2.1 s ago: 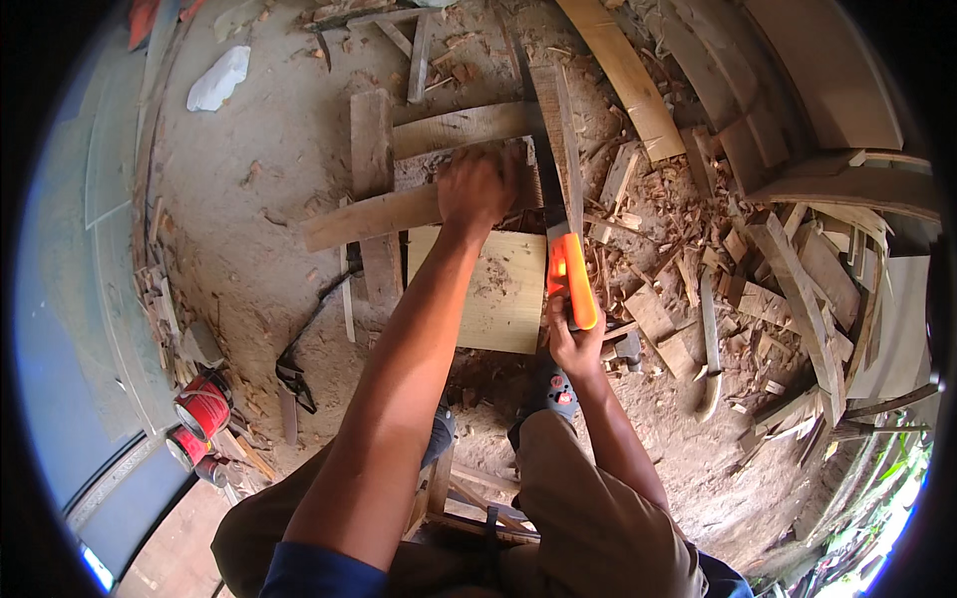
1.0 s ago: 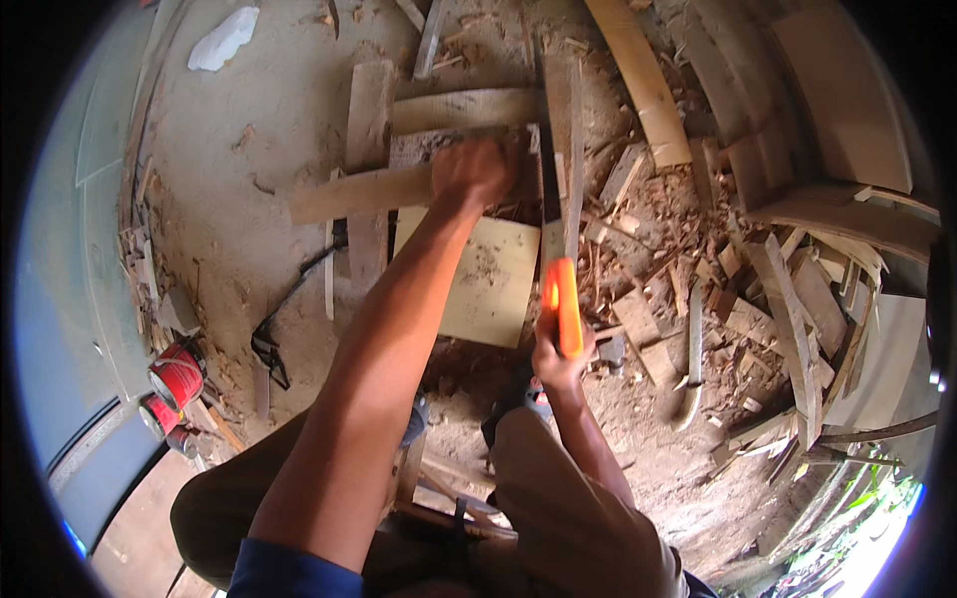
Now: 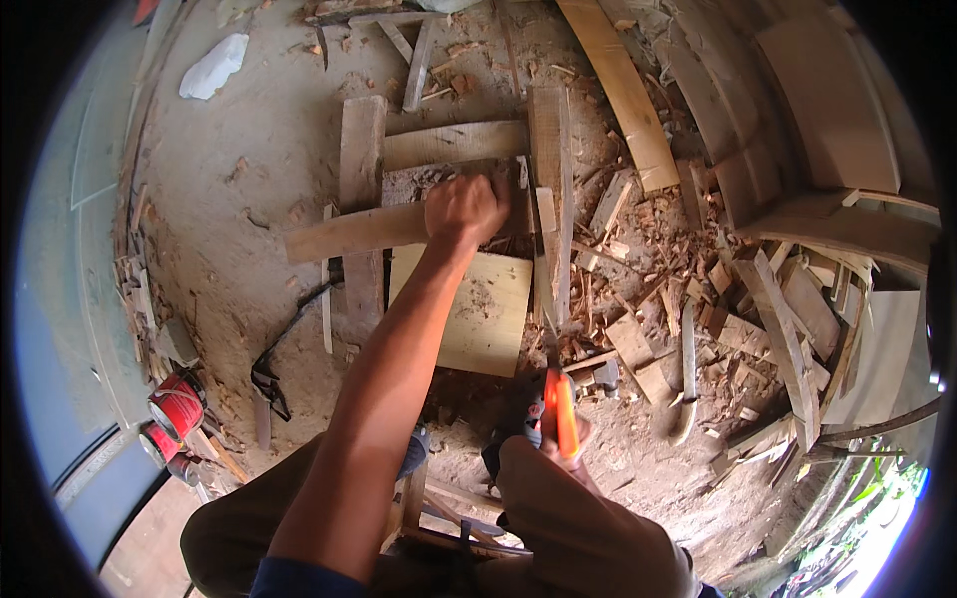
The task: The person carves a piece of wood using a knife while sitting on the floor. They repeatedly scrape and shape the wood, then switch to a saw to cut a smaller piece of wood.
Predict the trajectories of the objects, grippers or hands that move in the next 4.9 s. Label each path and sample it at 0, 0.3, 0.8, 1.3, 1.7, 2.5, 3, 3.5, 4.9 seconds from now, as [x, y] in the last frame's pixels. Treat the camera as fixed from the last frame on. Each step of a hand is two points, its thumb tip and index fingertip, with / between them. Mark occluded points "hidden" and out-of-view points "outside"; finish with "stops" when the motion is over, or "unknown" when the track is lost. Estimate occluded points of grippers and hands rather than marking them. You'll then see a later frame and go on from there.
hand saw with orange handle: [552, 338] [543, 294] [617, 198] [691, 103] [553, 276] [554, 320] [559, 354] [555, 353] [543, 249]
left hand: [498, 177]/[480, 200] [498, 173]/[481, 193] [500, 178]/[480, 207] [501, 176]/[483, 178] [503, 178]/[489, 200] [503, 185]/[488, 196] [500, 181]/[485, 188] [500, 183]/[485, 199] [502, 176]/[485, 198]
right hand: [539, 408]/[539, 403] [533, 369]/[534, 366] [601, 313]/[597, 308] [724, 215]/[698, 230] [548, 350]/[548, 357] [553, 409]/[552, 424] [558, 438]/[555, 447] [550, 436]/[548, 444] [533, 336]/[534, 348]

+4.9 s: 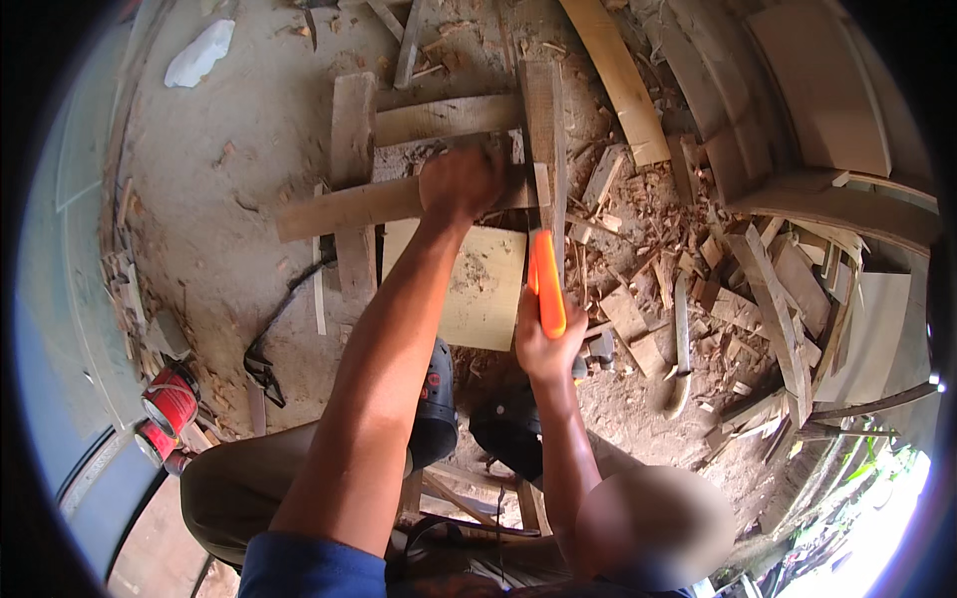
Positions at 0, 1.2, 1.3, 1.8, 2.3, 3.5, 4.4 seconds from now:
hand saw with orange handle: [537, 221] [541, 259] [539, 196] [539, 214] [548, 337] [543, 297] [547, 319]
right hand: [529, 308]/[531, 320] [528, 343]/[532, 342] [525, 286]/[533, 304] [525, 290]/[534, 309] [545, 404]/[547, 381] [530, 373]/[534, 357] [542, 379]/[544, 366]

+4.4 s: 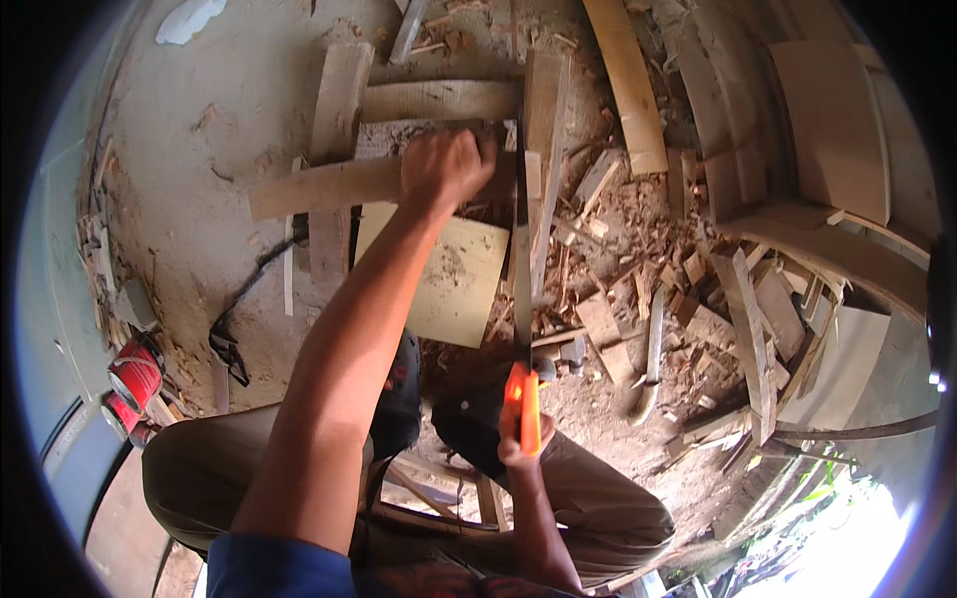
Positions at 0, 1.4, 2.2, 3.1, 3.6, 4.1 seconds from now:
hand saw with orange handle: [523, 321] [519, 282] [539, 257] [524, 171] [525, 293] [509, 221]
left hand: [482, 141]/[461, 159] [480, 145]/[468, 150] [481, 149]/[470, 153] [470, 143]/[450, 160] [467, 136]/[447, 153] [462, 143]/[438, 155]
right hand: [513, 382]/[516, 370] [501, 378]/[505, 384] [532, 355]/[530, 366] [505, 236]/[513, 247] [515, 387]/[515, 377] [499, 325]/[501, 320]

